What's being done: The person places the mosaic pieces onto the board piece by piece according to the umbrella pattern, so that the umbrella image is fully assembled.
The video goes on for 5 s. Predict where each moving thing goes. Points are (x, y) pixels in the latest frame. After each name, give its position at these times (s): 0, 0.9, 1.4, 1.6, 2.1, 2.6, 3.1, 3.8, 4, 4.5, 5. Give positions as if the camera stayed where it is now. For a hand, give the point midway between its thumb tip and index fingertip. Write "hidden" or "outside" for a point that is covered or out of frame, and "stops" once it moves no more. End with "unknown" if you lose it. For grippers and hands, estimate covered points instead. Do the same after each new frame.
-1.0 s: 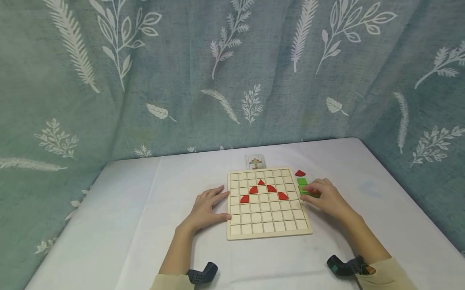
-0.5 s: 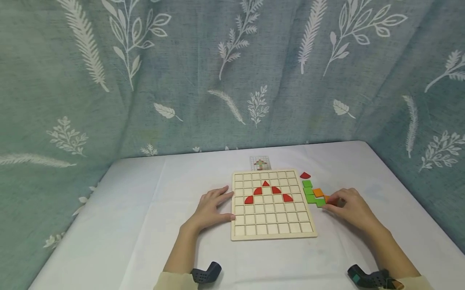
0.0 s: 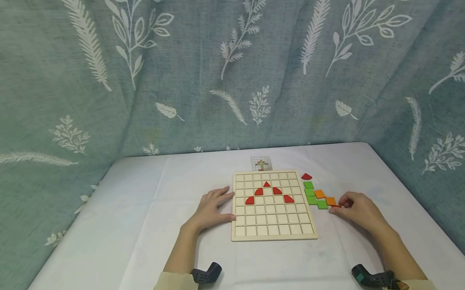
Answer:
red quarter-circle tile: (335, 207) (334, 212) (323, 211) (314, 212) (297, 214) (282, 225) (276, 230) stops
right hand: (324, 208) (321, 213) (310, 213) (302, 214) (283, 217) (270, 228) (264, 229) (262, 227) (263, 223) (272, 207) (283, 187)

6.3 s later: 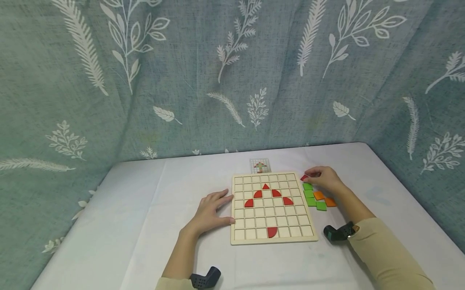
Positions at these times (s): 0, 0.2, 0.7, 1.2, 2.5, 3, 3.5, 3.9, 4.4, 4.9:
red quarter-circle tile: (304, 177) (305, 176) (302, 175) (293, 182) (266, 219) (263, 229) stops
right hand: (295, 177) (293, 177) (292, 176) (282, 182) (254, 219) (251, 230) (252, 233) (255, 232) stops

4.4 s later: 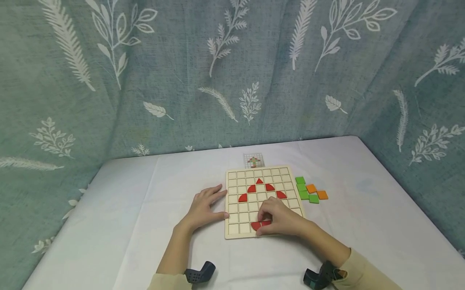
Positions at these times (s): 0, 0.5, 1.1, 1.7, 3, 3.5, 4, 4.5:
right hand: (249, 228) (249, 228) (250, 225) (260, 206) (303, 183) (312, 193) stops

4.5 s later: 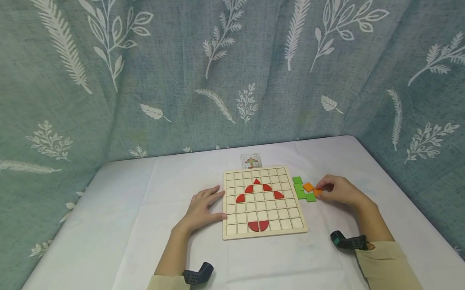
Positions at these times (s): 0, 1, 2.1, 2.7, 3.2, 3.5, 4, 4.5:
orange square tile: (318, 193) (304, 182) (264, 187) (260, 192) (258, 196) stops
right hand: (308, 192) (293, 183) (255, 187) (250, 194) (248, 197) (248, 197) (257, 192) (271, 186)

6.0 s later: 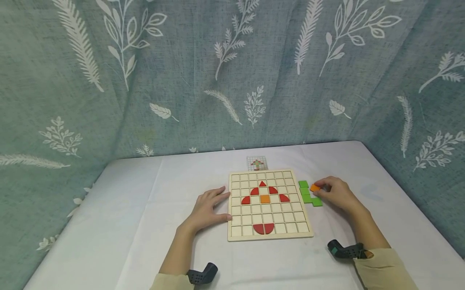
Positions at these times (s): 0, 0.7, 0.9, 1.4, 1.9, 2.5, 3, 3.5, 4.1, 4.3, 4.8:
orange square tile: (315, 188) (307, 184) (304, 185) (294, 188) (283, 193) (269, 209) (268, 216) stops
right hand: (305, 188) (297, 186) (294, 186) (284, 189) (273, 194) (260, 210) (258, 216) (258, 217) (265, 206) (271, 202) (289, 196)

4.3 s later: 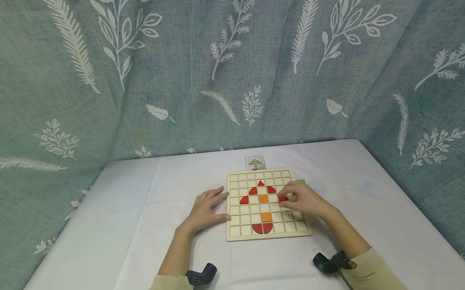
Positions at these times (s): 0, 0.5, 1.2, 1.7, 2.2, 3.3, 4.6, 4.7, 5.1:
green square tile: (315, 201) (315, 201) (315, 201) (315, 199) (316, 196) (287, 181) (263, 185) (262, 187) (262, 190)
right hand: (269, 201) (287, 196) (304, 201) (305, 199) (307, 196) (278, 181) (254, 185) stops

